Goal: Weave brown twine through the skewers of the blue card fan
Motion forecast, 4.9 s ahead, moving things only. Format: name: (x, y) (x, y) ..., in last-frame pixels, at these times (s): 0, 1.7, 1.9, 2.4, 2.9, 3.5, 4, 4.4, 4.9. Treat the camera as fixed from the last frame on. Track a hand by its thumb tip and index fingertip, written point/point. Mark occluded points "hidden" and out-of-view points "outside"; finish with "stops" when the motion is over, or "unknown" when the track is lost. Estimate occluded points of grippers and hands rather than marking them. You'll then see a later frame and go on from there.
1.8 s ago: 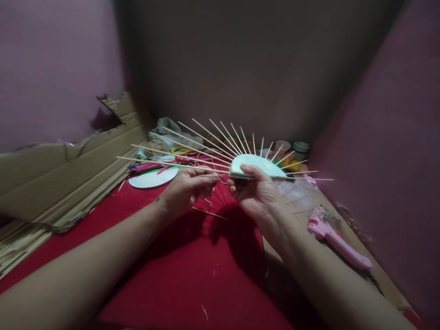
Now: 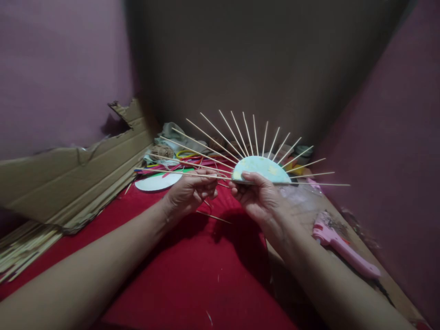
blue card fan with skewers: (260, 170) (293, 157) (294, 160) (270, 166) (269, 167) (258, 169) stops
brown twine strand: (209, 195) hidden (216, 157) (219, 182) (221, 174) (219, 195) (214, 186) (213, 182) (213, 180)
right hand: (243, 176)/(246, 171) (264, 162)/(264, 162) (267, 158)/(268, 158) (258, 161)/(254, 159) (246, 168)/(248, 170) (242, 173)/(244, 171) (239, 179)/(241, 177) stops

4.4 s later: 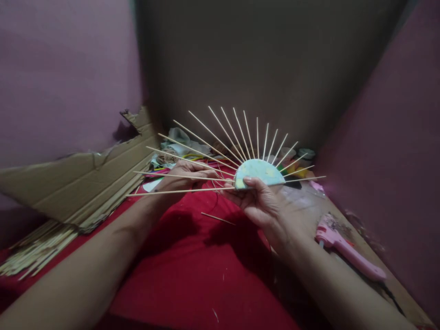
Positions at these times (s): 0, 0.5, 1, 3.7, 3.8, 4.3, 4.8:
blue card fan with skewers: (258, 173) (259, 171) (265, 172) (271, 172) (276, 172) (279, 180) (277, 179)
brown twine strand: (217, 184) (217, 183) hidden (211, 175) (214, 182) (217, 186) (217, 186)
short wooden skewer piece: (218, 218) (218, 218) (218, 218) (218, 218) (218, 218) (204, 214) (133, 194)
right hand: (244, 182)/(245, 177) (243, 181)/(246, 177) (249, 178)/(254, 174) (253, 180)/(254, 174) (256, 180)/(256, 176) (261, 186)/(261, 180) (259, 186)/(260, 183)

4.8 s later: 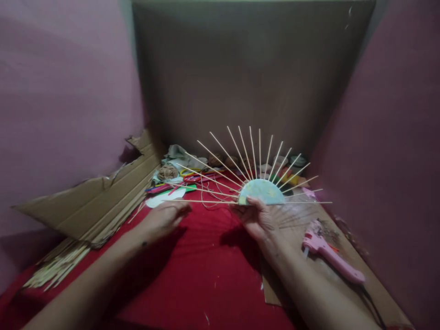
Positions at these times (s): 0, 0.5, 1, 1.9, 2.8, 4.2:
blue card fan with skewers: (261, 192) (253, 196) (247, 201) (245, 215) (245, 219) (271, 187)
brown twine strand: (212, 198) (225, 208) (221, 217) (226, 217) (231, 221) (214, 203)
right hand: (246, 200)/(247, 197) (240, 205)/(239, 201) (235, 213)/(230, 206) (241, 233)/(234, 219) (240, 237)/(237, 226) (256, 197)/(262, 185)

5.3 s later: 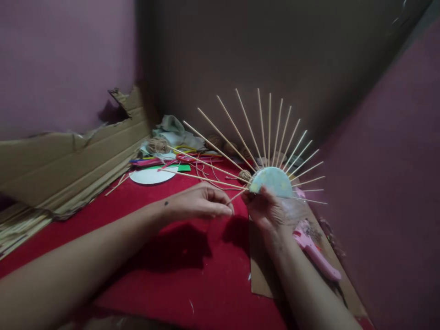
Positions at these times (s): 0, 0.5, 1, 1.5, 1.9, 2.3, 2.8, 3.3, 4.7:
blue card fan with skewers: (271, 182) (274, 183) (269, 183) (262, 185) (265, 184) (260, 187) (264, 190) (254, 180) (224, 178)
brown twine strand: (236, 196) (212, 184) (211, 197) (228, 191) (222, 189) (218, 188) (223, 192) (208, 219) (205, 216)
pink hot glue gun: (313, 252) (313, 252) (313, 252) (313, 252) (313, 252) (313, 252) (313, 252) (313, 252) (302, 239)
left hand: (233, 214)/(234, 216) (188, 172)/(181, 179) (182, 201)/(188, 200) (227, 208)/(220, 216) (210, 181)/(211, 190) (208, 170)/(219, 171) (211, 195)/(226, 194) (222, 218)/(219, 202) (215, 180)/(218, 179)
right hand: (260, 187)/(262, 181) (255, 187)/(261, 181) (266, 180)/(264, 180) (257, 184)/(259, 183) (253, 185)/(256, 181) (243, 193)/(253, 181) (242, 194)/(253, 177) (243, 188)/(247, 178) (306, 246)/(303, 227)

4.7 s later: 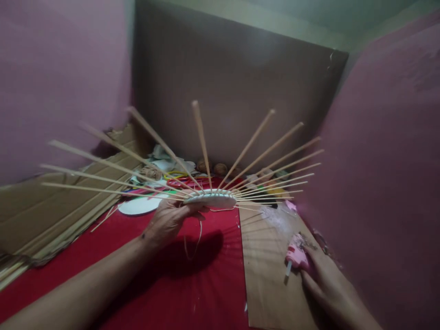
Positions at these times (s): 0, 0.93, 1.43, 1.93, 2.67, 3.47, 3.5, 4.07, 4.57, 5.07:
blue card fan with skewers: (210, 200) (204, 196) (205, 208) (202, 211) (207, 210) (208, 210) (208, 210) (204, 211) (202, 211) (208, 210)
brown twine strand: (194, 241) (194, 237) (175, 249) (171, 254) (174, 256) (177, 255) (178, 254) (176, 251) (176, 251) (183, 247)
pink hot glue gun: (298, 255) (271, 244) (239, 251) (239, 254) (229, 259) (238, 260) (239, 260) (245, 261) (244, 258) (250, 261)
left hand: (202, 203)/(205, 202) (202, 200)/(206, 195) (202, 216)/(209, 200) (200, 218)/(209, 205) (202, 219)/(209, 209) (210, 220)/(210, 207) (209, 219)/(210, 207) (196, 220)/(205, 208) (199, 219)/(203, 209) (207, 219)/(207, 207)
right hand: (303, 262)/(298, 241) (266, 251)/(250, 229) (207, 234)/(205, 215) (206, 231)/(199, 219) (221, 291)/(217, 259) unknown

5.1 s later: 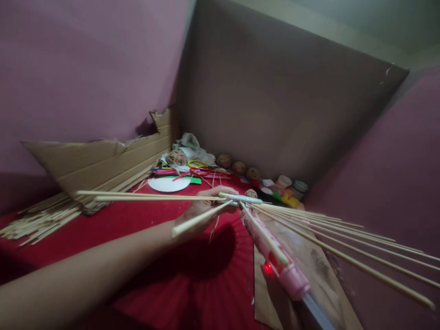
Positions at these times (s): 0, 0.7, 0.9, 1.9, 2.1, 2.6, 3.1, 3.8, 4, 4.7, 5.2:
blue card fan with skewers: (240, 200) (240, 199) (240, 199) (237, 196) (236, 196) (236, 195) (236, 194) (236, 195) (235, 194) (237, 195) (232, 193)
brown twine strand: (214, 227) (218, 226) (218, 226) (221, 227) (221, 227) (222, 228) (223, 228) (223, 228) (223, 228) (226, 230) (220, 228)
pink hot glue gun: (277, 255) (279, 255) (280, 254) (269, 244) (269, 242) (270, 241) (269, 241) (271, 242) (272, 242) stops
left hand: (240, 207)/(237, 198) (240, 205)/(238, 196) (242, 205)/(241, 192) (232, 204)/(239, 196) (231, 204)/(238, 196) (228, 200)/(237, 192) (232, 201)/(237, 194) (234, 202)/(240, 194) (231, 201)/(238, 198) (236, 204)/(241, 196) (223, 198)/(231, 200)
right hand: (265, 275)/(264, 248) (267, 254)/(263, 231) (269, 276)/(269, 249) (274, 260)/(272, 229) (273, 259)/(274, 228) (271, 258)/(272, 229) (275, 261)/(271, 229) (277, 263)/(275, 229) unknown

